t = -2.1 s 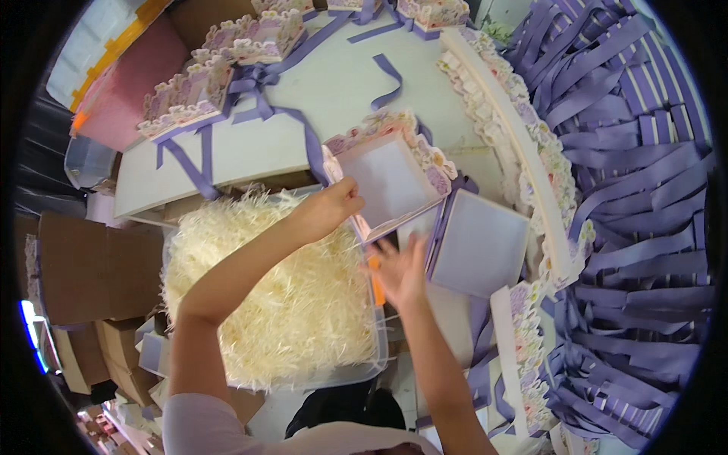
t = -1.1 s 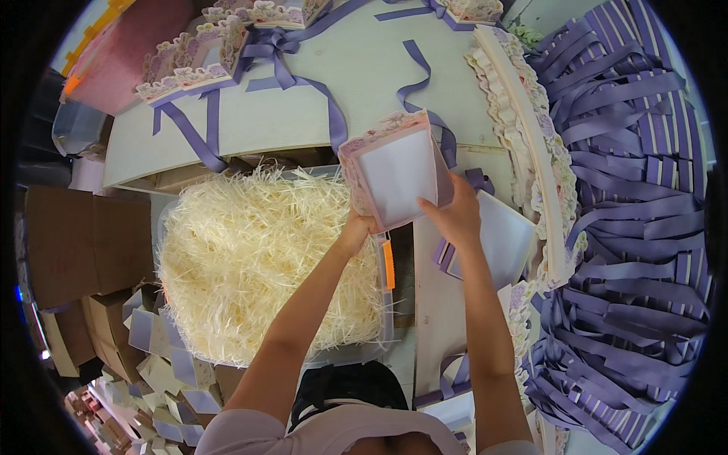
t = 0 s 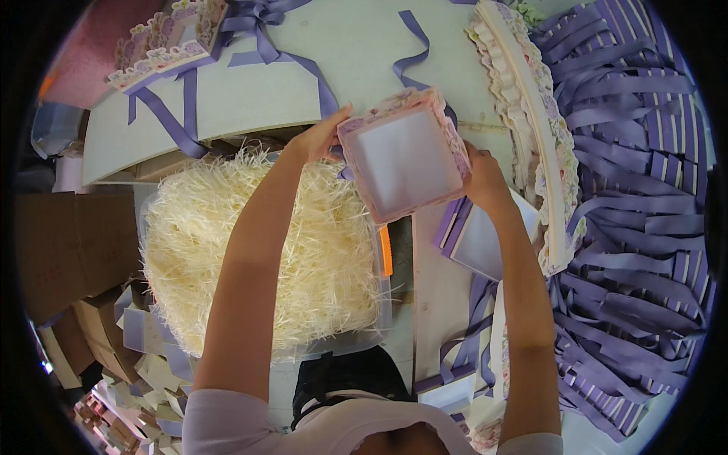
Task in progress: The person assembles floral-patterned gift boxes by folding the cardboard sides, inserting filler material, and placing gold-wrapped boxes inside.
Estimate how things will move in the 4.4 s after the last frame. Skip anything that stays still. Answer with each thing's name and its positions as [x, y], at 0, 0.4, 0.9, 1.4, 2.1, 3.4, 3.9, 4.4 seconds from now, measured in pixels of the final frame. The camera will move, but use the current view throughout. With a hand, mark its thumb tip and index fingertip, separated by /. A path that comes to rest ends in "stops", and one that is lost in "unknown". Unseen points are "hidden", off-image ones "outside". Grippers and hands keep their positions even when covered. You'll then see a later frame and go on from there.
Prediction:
floral gift box with purple base: [404, 157] [397, 162] [484, 216] [534, 454] outside [431, 452] outside outside
left hand: [346, 104]/[358, 122] [352, 135]/[359, 142] [454, 304]/[425, 231] outside outside [458, 443]/[448, 445] [338, 370]/[335, 362] [216, 296]/[220, 288]
right hand: [466, 173]/[463, 148] [393, 249]/[402, 234] [490, 279]/[496, 243] [515, 448]/[544, 432] outside [450, 443]/[446, 432] outside [410, 432]/[417, 425]

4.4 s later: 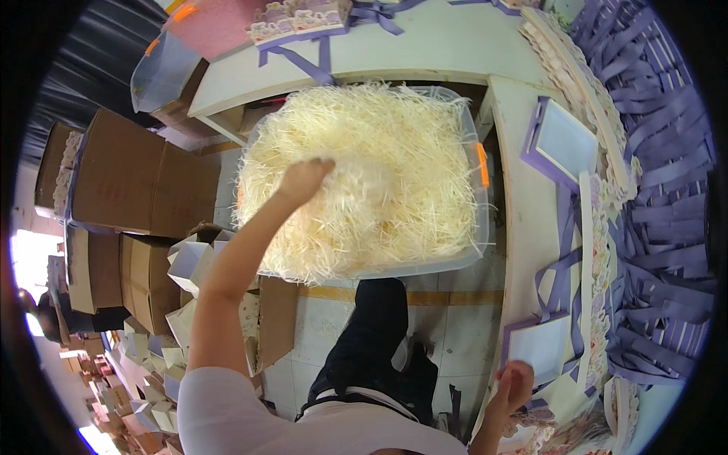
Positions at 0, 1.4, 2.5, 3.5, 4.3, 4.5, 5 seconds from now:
clump of cream shredded paper: [347, 188] [497, 197] outside outside outside outside outside
left hand: [319, 174]/[326, 168] [441, 243]/[449, 218] outside [548, 402]/[561, 402] unknown
right hand: [503, 372]/[512, 363] [557, 212]/[558, 192] outside outside unknown

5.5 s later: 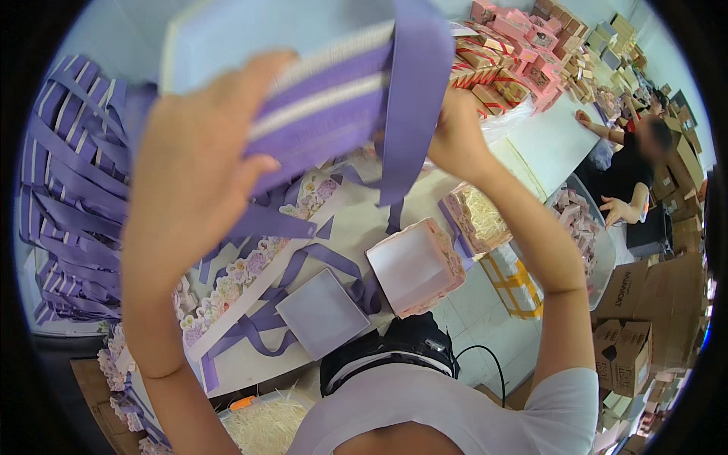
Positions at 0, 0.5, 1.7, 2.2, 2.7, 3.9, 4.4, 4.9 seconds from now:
stack of purple ribboned trays: [301, 80] [309, 185] [598, 110] [545, 149] hidden [583, 231] stops
bundle of floral cardboard strips: [145, 330] [145, 330] [145, 330] [145, 330] [145, 330] [134, 343] [328, 314] [588, 201]
left hand: [254, 161]/[272, 61] [300, 232]/[305, 195] [602, 122]/[610, 119] [551, 187]/[555, 176] [179, 353]/[172, 348] [162, 403]/[157, 388] [208, 355]/[189, 336] [575, 166]/[569, 159]
right hand: [392, 120]/[388, 99] [367, 222]/[363, 205] [598, 161]/[601, 155] [526, 153]/[529, 146] [430, 166]/[433, 155] [167, 351]/[166, 343] [474, 296]/[466, 260] [589, 335]/[596, 320]

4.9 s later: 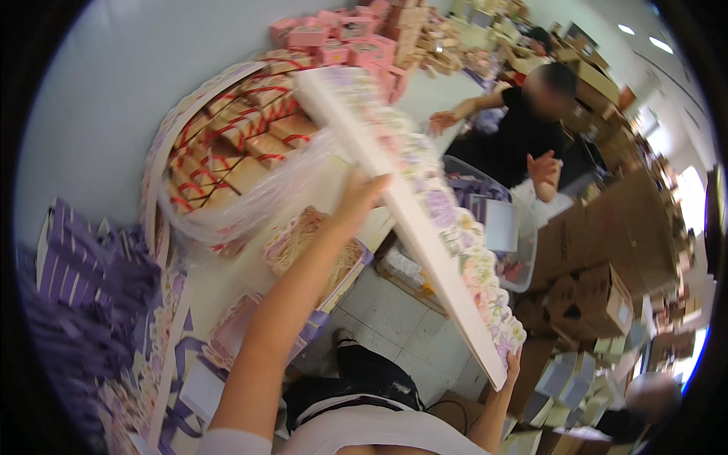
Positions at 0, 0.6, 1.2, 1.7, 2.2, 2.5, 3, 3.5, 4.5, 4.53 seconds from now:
floral gift box with purple base: [241, 332] [241, 332] [256, 344] [267, 330] [261, 332] stops
bundle of floral cardboard strips: [419, 216] [413, 178] [362, 178] stops
single floral cardboard strip: [165, 341] [165, 341] [165, 341] [165, 341] [165, 341] [165, 341] [115, 419] [118, 413] [123, 406] [123, 406]
clump of cream shredded paper: [316, 253] [316, 253] [318, 250] [320, 247] [284, 275] stops
left hand: [388, 178]/[386, 168] [310, 334]/[313, 324] [254, 389]/[247, 379] [278, 375]/[260, 367] [278, 383]/[264, 362] [176, 421]/[176, 415] [133, 454]/[133, 454] [134, 440]/[138, 438] [128, 437]/[130, 437] [130, 439]/[130, 437]
right hand: [508, 352]/[515, 328] [432, 229]/[433, 225] [328, 276]/[310, 267] [340, 272]/[317, 259] [239, 323]/[235, 320] [183, 392]/[180, 386] [141, 406]/[144, 410] [129, 399]/[129, 386] [176, 399]/[172, 395] [180, 394]/[177, 390]

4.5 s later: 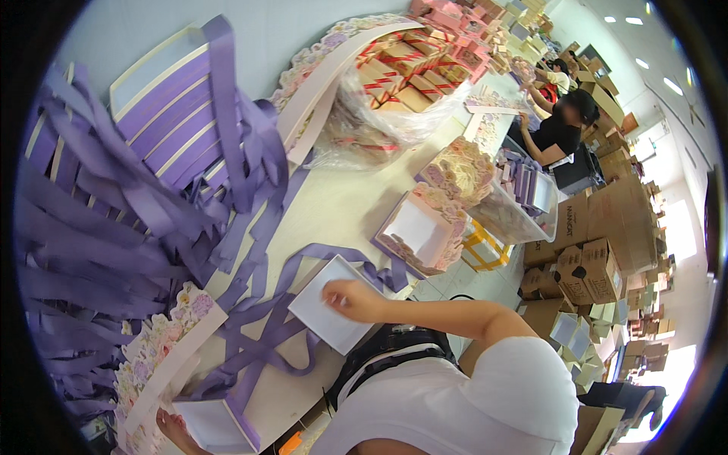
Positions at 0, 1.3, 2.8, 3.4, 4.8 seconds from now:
floral gift box with purple base: [422, 230] [409, 222] hidden hidden [421, 222]
purple tray with white interior: [338, 304] [338, 294] hidden hidden [351, 295]
clump of cream shredded paper: hidden hidden outside outside [418, 222]
left hand: [168, 420]/[166, 418] [387, 294]/[387, 286] outside outside [418, 235]/[416, 217]
right hand: [321, 306]/[317, 301] [391, 255]/[381, 244] outside outside [434, 221]/[426, 199]

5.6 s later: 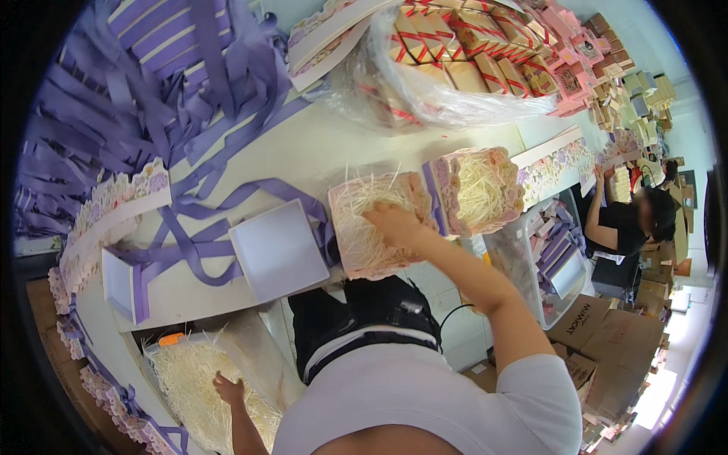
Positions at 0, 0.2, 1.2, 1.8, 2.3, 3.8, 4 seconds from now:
small clump of cream shredded paper: hidden hidden [192, 423] [174, 425] [173, 408] [369, 209] [373, 212]
left hand: [238, 382]/[216, 372] [254, 381]/[230, 379] [190, 430]/[185, 427] [200, 444]/[194, 441] [172, 408]/[167, 402] [369, 210]/[367, 202] [361, 240]/[366, 222]
right hand: [386, 235]/[368, 218] [391, 230]/[378, 213] [194, 369]/[160, 359] [166, 413]/[161, 417] [172, 394]/[163, 390] [382, 214]/[386, 196] [383, 223]/[383, 200]

